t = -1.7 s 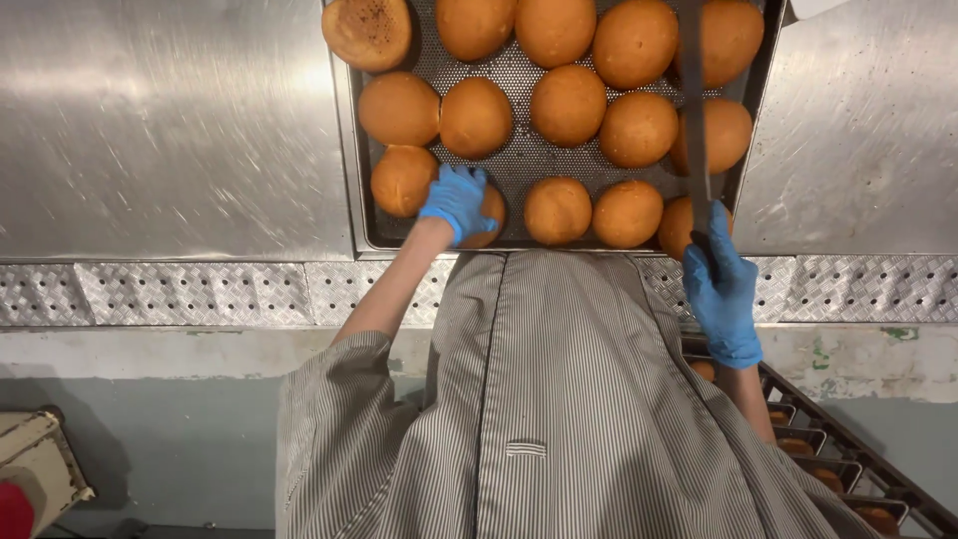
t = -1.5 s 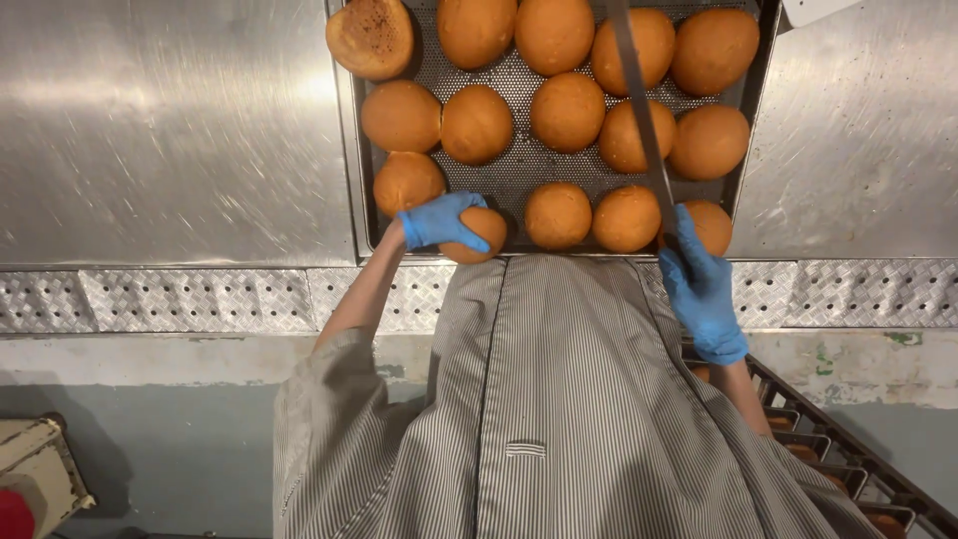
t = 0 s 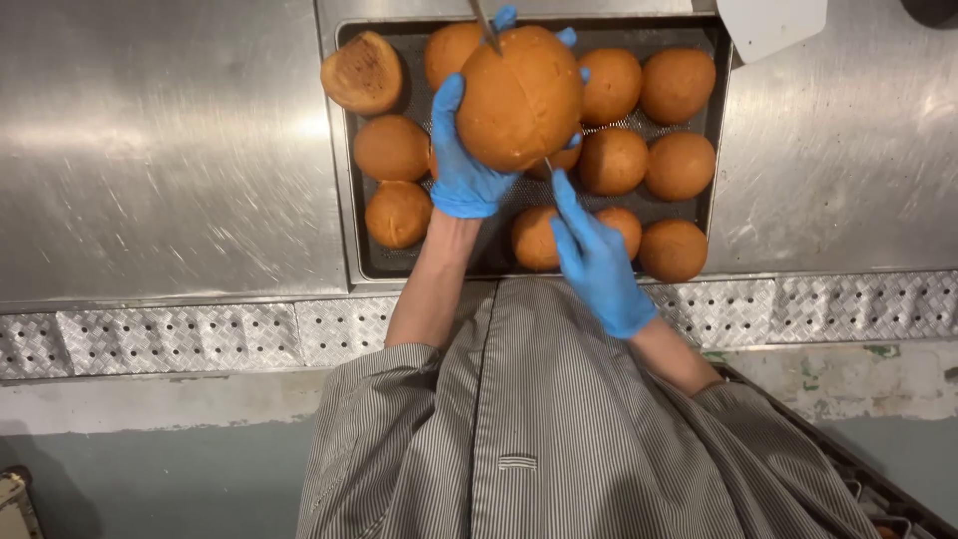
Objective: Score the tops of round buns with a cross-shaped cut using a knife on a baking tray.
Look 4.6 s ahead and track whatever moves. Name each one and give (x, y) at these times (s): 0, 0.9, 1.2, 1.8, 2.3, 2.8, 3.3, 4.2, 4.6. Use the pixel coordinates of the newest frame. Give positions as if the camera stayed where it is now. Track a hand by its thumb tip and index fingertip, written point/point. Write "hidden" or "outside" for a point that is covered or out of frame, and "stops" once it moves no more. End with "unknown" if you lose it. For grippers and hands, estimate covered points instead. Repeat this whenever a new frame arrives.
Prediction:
long serrated knife: (527, 120) (552, 98) (545, 78) (521, 151) (622, 101) (524, 109) (516, 129) (650, 184) (626, 148)
round golden bun: (518, 99) (542, 95) (554, 110) (481, 71) (545, 99) (486, 120) (461, 126) (474, 224) (501, 252)
round golden bun: (440, 156) (440, 156) (440, 156) (440, 156) (440, 156) (440, 156) (440, 156) (440, 156) (467, 151)
left hand: (457, 84)/(505, 48) (461, 73)/(489, 21) (481, 90)/(501, 36) (416, 64)/(455, 24) (433, 73)/(461, 36) (424, 77)/(448, 16) (422, 88)/(450, 21) (458, 217)/(451, 201) (484, 143)/(459, 113)
right hand: (557, 226)/(559, 177) (566, 215)/(575, 154) (562, 209)/(573, 148) (564, 264)/(566, 215) (619, 247)/(639, 194) (554, 249)/(561, 191) (548, 255)/(551, 201) (700, 309)/(698, 252) (677, 280)/(678, 220)

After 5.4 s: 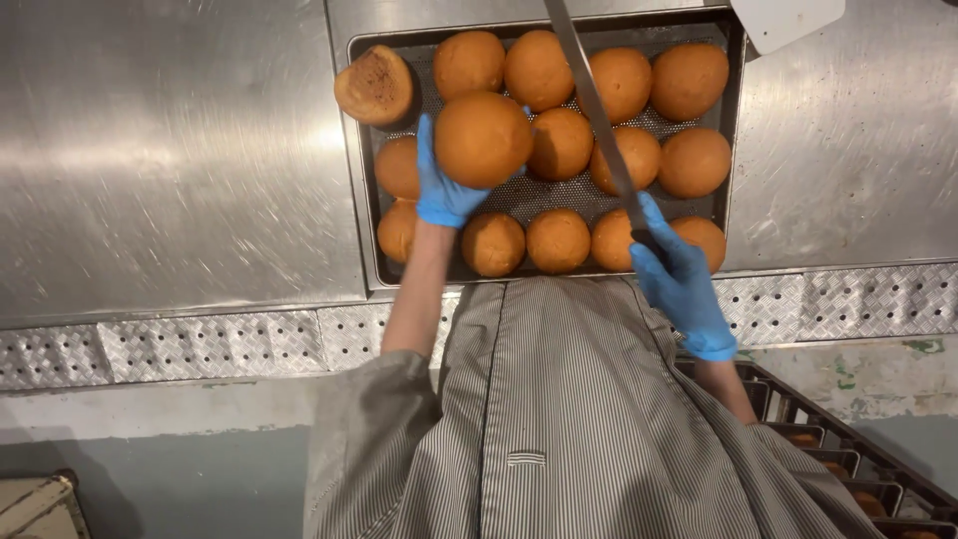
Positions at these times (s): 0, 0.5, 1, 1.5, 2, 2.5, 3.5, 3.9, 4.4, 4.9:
long serrated knife: (602, 127) (540, 116) (532, 115) (541, 169) (558, 104) (547, 112) (618, 173) (536, 101) (530, 80) (499, 124)
round golden bun: (482, 139) (525, 121) (514, 90) (457, 77) (526, 93) (534, 110) (454, 64) (507, 71) (506, 78) (469, 69)
left hand: (422, 103)/(476, 102) (473, 100)/(518, 67) (455, 77)/(497, 42) (414, 62)/outside (456, 66)/(489, 31) (473, 65)/(516, 54) (391, 63)/(428, 16) (444, 80)/(480, 48) (453, 76)/(474, 22) (403, 72)/(436, 32)
right hand: (634, 246)/(639, 199) (566, 234)/(569, 183) (568, 237)/(569, 182) (598, 276)/(593, 228) (581, 234)/(593, 182) (572, 234)/(576, 189) (649, 275)/(652, 237) (563, 228)/(570, 171) (542, 189)/(550, 130) (549, 238)/(545, 186)

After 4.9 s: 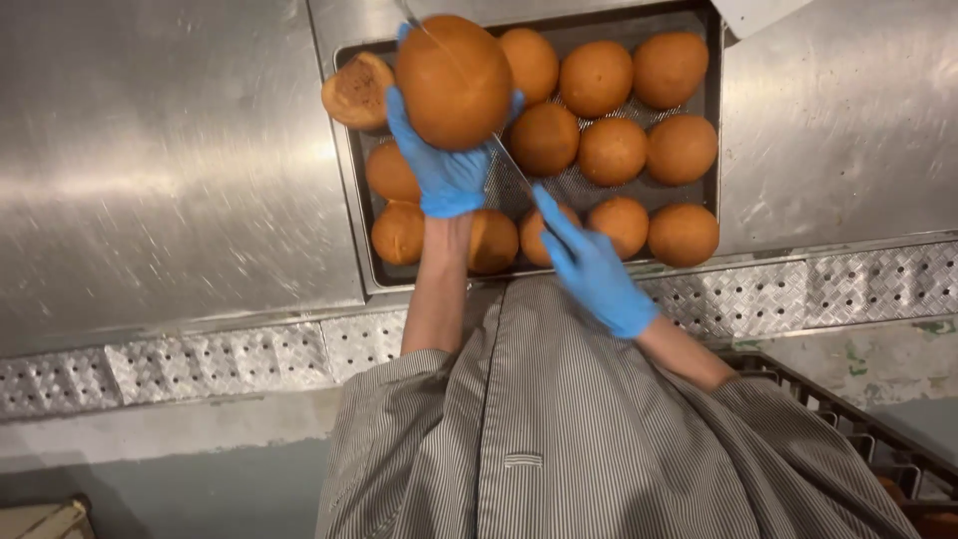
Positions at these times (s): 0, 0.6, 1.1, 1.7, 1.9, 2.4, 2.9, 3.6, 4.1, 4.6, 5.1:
long serrated knife: (491, 135) (658, 156) (626, 163) (599, 156) (580, 142) (616, 136) (556, 149) (536, 119) (523, 163) (592, 119) (526, 147)
round golden bun: (454, 82) (486, 157) stops
round golden bun: (394, 171) (394, 171) (435, 202) (416, 185) (470, 193) (517, 181) (529, 158) (523, 131) (462, 113) (500, 111) (497, 129)
round golden bun: (400, 234) (400, 234) (434, 260) (440, 235) (456, 227) (431, 213) stops
left hand: (396, 92)/(426, 52) (485, 157)/(455, 129) (438, 217)/(409, 181) (436, 194)/(390, 170) (456, 192)/(426, 158) (514, 187)/(497, 155) (442, 122)/(510, 115) (463, 111)/(511, 78) (400, 90)/(454, 27) (433, 100)/(461, 64) (418, 80)/(491, 68)
right hand: (547, 242)/(540, 191) (694, 264)/(696, 218) (670, 261)/(667, 216) (648, 254)/(641, 208) (627, 253)/(631, 211) (637, 241)/(643, 194) (593, 261)/(593, 216) (573, 222)/(569, 176) (582, 267)/(576, 221) (613, 242)/(622, 187) (577, 262)/(572, 225)

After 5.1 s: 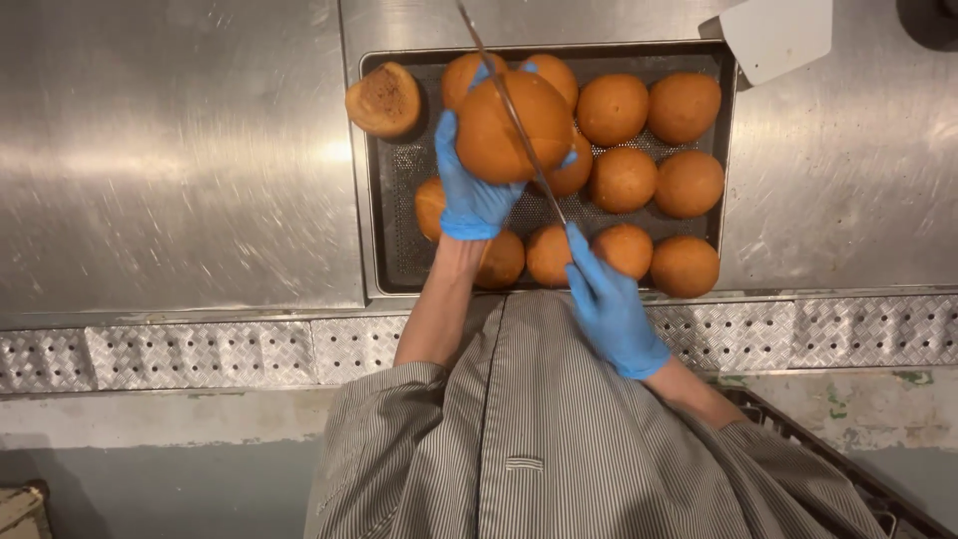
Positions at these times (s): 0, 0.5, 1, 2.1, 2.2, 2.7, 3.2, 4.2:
long serrated knife: (531, 154) (531, 142) (611, 232) (520, 113) (528, 156) (508, 131) (519, 246) (586, 168)
round golden bun: (513, 127) (536, 137) (444, 104) (493, 97) (493, 116) (478, 109) (339, 126) (395, 170)
left hand: (432, 78)/(504, 74) (468, 124)/(506, 79) (396, 105)/(431, 58) (453, 103)/(473, 48) (446, 101)/(468, 52) (431, 107)/(465, 66) (315, 131)/(336, 94) (460, 210)/(433, 191)
right hand: (571, 272)/(570, 235) (567, 242)/(562, 191) (663, 306)/(654, 273) (549, 224)/(552, 169) (547, 231)/(551, 178) (538, 238)/(534, 181) (590, 317)/(566, 271) (636, 273)/(630, 229)

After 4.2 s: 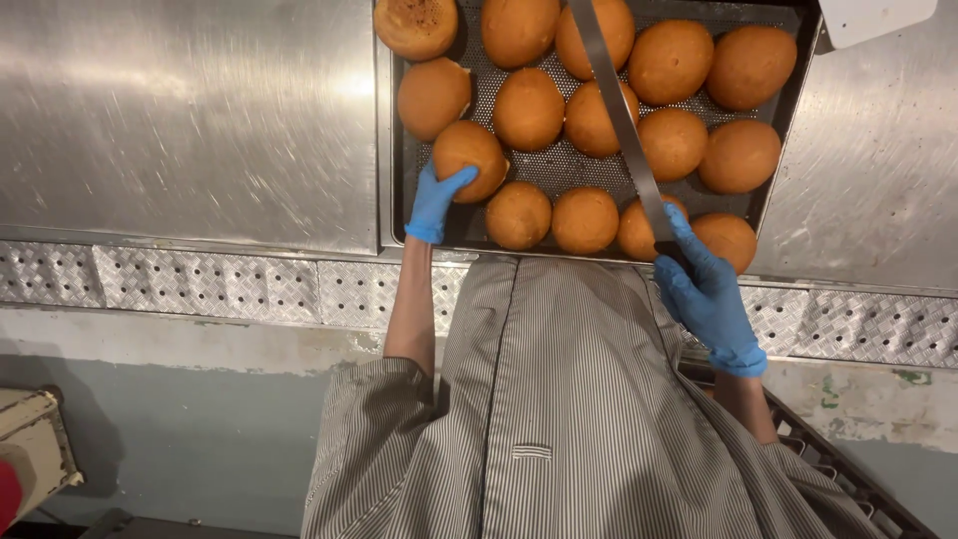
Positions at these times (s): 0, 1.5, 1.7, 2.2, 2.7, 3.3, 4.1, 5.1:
long serrated knife: (627, 138) (561, 103) (558, 155) (630, 89) (548, 122) (539, 73) (640, 93) (570, 104)
round golden bun: (469, 162) (574, 98) (510, 74) (521, 62) (518, 62) (548, 69) (566, 67) (545, 68)
left hand: (481, 170)/(454, 146) (486, 68)/(548, 21) (437, 42)/outside (440, 41)/outside (445, 49)/(495, 14) (465, 61)/(524, 20) (494, 52)/(523, 8) (487, 68)/(530, 30)
right hand: (665, 257)/(665, 210) (586, 219)/(592, 167) (599, 263)/(596, 215) (629, 236)/(649, 176) (584, 248)/(584, 199) (576, 191)/(578, 135) (631, 234)/(656, 167) (581, 230)/(596, 176)

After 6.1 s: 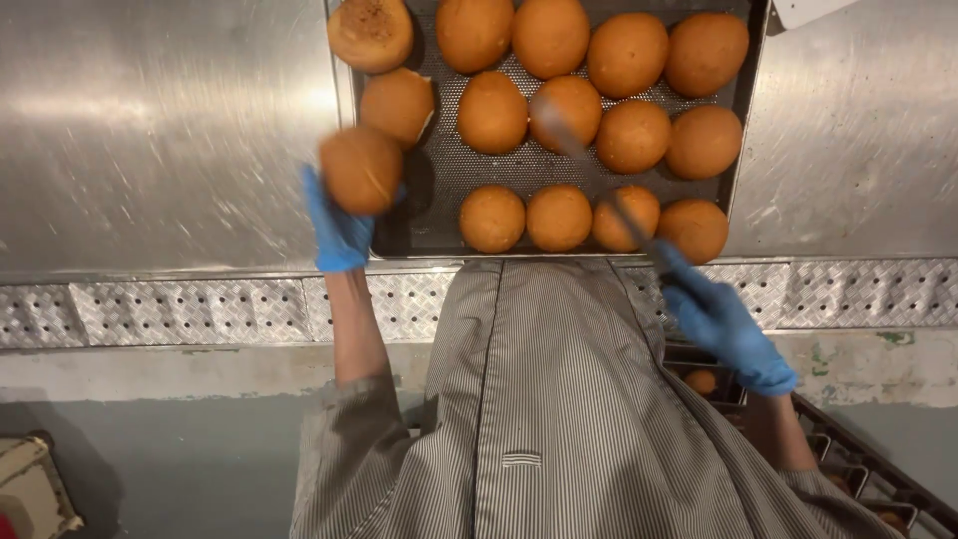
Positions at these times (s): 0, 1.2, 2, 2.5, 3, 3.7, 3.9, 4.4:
long serrated knife: (611, 199) (552, 91) (560, 93) (559, 76) (553, 89) (656, 85) (574, 73) (556, 108)
round golden bun: (361, 169) (419, 209) stops
round golden bun: (370, 31) (523, 72) (537, 68) (548, 80) (537, 61) (502, 55) (530, 61) (532, 82)
left hand: (307, 164)/(332, 149) (447, 53)/(532, 17) (470, 49)/(529, 13) (487, 67)/(535, 36) (465, 44)/(517, 21) (427, 48)/(479, 12) (463, 50)/(497, 2) (447, 57)/outside
right hand: (663, 291)/(654, 249) (571, 217)/(583, 157) (574, 217)/(587, 163) (577, 203)/(586, 143) (573, 213)/(582, 162) (643, 226)/(668, 170) (588, 211)/(604, 138) (581, 253)/(589, 202)

